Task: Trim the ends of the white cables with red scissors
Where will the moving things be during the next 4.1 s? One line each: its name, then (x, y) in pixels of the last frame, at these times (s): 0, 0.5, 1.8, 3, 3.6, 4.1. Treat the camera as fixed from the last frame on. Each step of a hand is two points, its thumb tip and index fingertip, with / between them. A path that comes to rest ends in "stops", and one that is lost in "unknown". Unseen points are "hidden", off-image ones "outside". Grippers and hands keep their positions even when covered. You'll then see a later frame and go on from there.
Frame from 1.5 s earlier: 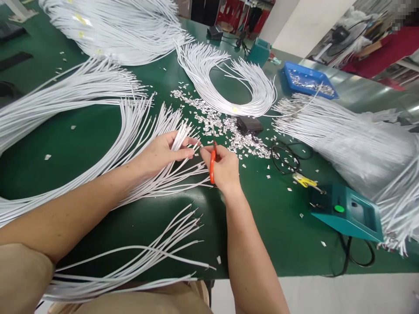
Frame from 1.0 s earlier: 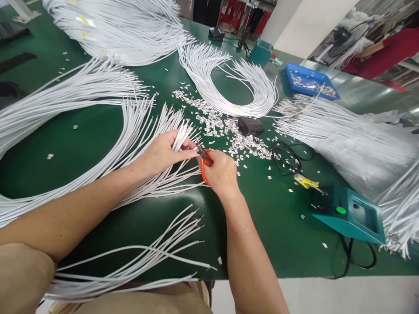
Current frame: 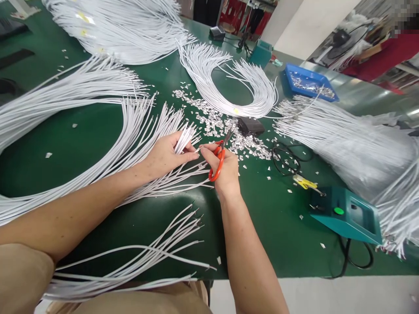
right hand: (202, 147)/(200, 148) (208, 145)/(206, 147) (201, 151)/(204, 160) (204, 146)/(203, 147) (204, 148)/(202, 148) (211, 145)/(208, 145)

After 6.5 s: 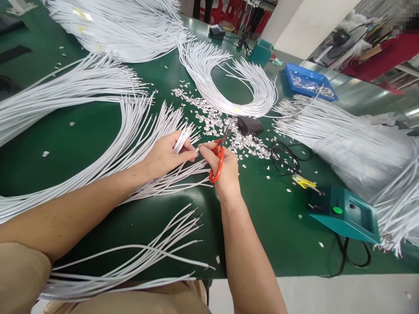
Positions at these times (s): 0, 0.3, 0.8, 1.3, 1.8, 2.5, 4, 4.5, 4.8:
red-handled scissors: (219, 154) (219, 153) (226, 155) (221, 155) (220, 155) (204, 158) (221, 155) (229, 155) (218, 156)
right hand: (201, 147)/(200, 148) (202, 148)/(200, 148) (215, 142)/(212, 145) (208, 143)/(204, 144) (202, 146)/(202, 147) (197, 154)/(203, 164) (202, 148)/(201, 147) (217, 142)/(214, 144) (208, 146)/(204, 145)

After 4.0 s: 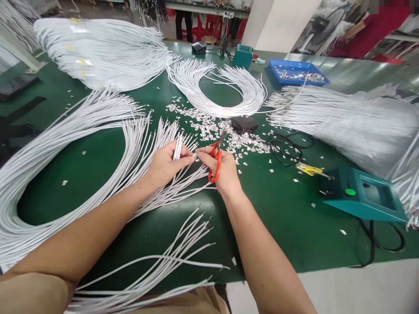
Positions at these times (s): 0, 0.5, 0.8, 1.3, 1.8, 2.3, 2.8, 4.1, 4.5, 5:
red-handled scissors: (217, 156) (225, 155) (215, 158) (216, 158) (205, 164) (203, 163) (206, 163) (219, 156) (210, 160) (204, 163)
bunch of white cables: (177, 153) (184, 155) (185, 154) (183, 153) (182, 152) (182, 150) (175, 150) (186, 154) (181, 156) (177, 152)
left hand: (195, 158)/(188, 155) (198, 159)/(196, 159) (197, 158)/(196, 156) (197, 158)/(193, 154) (195, 157)/(193, 153) (194, 156)/(192, 152) (192, 155)/(186, 153) (197, 155)/(197, 155) (198, 159)/(190, 158) (195, 156)/(185, 154)
right hand: (198, 153)/(198, 152) (211, 146)/(210, 147) (204, 151)/(201, 150) (200, 153)/(197, 153) (201, 161)/(206, 168) (200, 161)/(207, 170) (201, 161)/(205, 167) (208, 147)/(204, 146) (197, 152)/(196, 158) (202, 161)/(206, 168)

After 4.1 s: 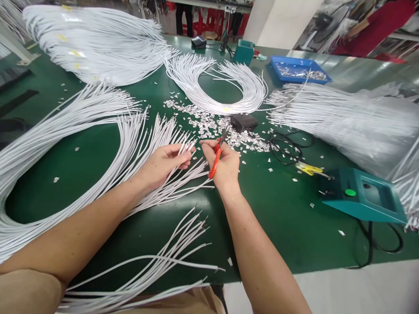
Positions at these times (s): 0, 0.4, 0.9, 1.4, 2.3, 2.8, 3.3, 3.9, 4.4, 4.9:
red-handled scissors: (217, 154) (207, 158) (201, 161) (200, 161) (205, 161) (213, 155) (213, 155) (216, 154) (208, 159) (202, 159)
bunch of white cables: (182, 152) (177, 153) (172, 149) (173, 150) (171, 149) (174, 152) (174, 152) (170, 148) (174, 149) (175, 150)
left hand: (194, 153)/(194, 152) (194, 157)/(187, 156) (191, 154)/(181, 151) (187, 154)/(179, 154) (188, 153)/(183, 155) (193, 157)/(183, 158) (193, 156)/(182, 156) (188, 151)/(175, 154) (189, 151)/(186, 147) (189, 153)/(192, 141)
right hand: (206, 144)/(202, 143) (193, 149)/(193, 156) (199, 159)/(203, 166) (199, 159)/(203, 166) (199, 159)/(202, 165) (196, 151)/(192, 150) (194, 152)/(193, 152) (201, 145)/(198, 146) (200, 150)/(201, 159) (204, 156)/(204, 162)

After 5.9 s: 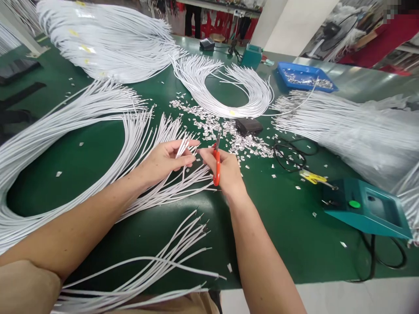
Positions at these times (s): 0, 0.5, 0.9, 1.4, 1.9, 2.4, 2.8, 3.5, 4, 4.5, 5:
red-handled scissors: (217, 160) (226, 157) (220, 157) (202, 163) (202, 164) (212, 163) (219, 158) (215, 159) (215, 160) (207, 164) (203, 165)
left hand: (197, 158)/(198, 145) (197, 157)/(197, 151) (199, 162)/(193, 160) (197, 158)/(181, 155) (193, 156)/(183, 155) (193, 155)/(182, 155) (195, 158)/(184, 158) (197, 160)/(185, 158) (196, 160)/(192, 155) (193, 157)/(182, 152) (194, 161)/(180, 157)
right hand: (199, 152)/(198, 158) (214, 145)/(212, 147) (199, 151)/(196, 155) (197, 162)/(204, 169) (199, 164)/(206, 172) (201, 159)/(203, 163) (202, 154)/(199, 152) (205, 152)/(202, 154) (202, 152)/(198, 153) (198, 160)/(202, 165) (199, 164)/(205, 172)

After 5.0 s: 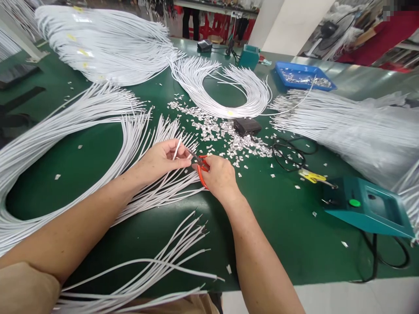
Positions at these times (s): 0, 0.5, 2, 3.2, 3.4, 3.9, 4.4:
red-handled scissors: (201, 166) (200, 165) (213, 158) (222, 158) (220, 158) (207, 164) (202, 164)
bunch of white cables: (176, 153) (174, 151) (177, 155) (186, 163) (186, 164) (181, 163) (181, 162)
left hand: (192, 162)/(178, 157) (191, 156)/(174, 157) (192, 158)/(178, 161) (194, 158)/(196, 158) (195, 161)/(194, 157) (193, 155)/(188, 148) (193, 157)/(184, 152)
right hand: (197, 165)/(203, 172) (200, 164)/(203, 172) (197, 154)/(194, 153) (204, 147)/(199, 149) (200, 151)/(201, 159) (197, 160)/(200, 163) (197, 163)/(205, 172)

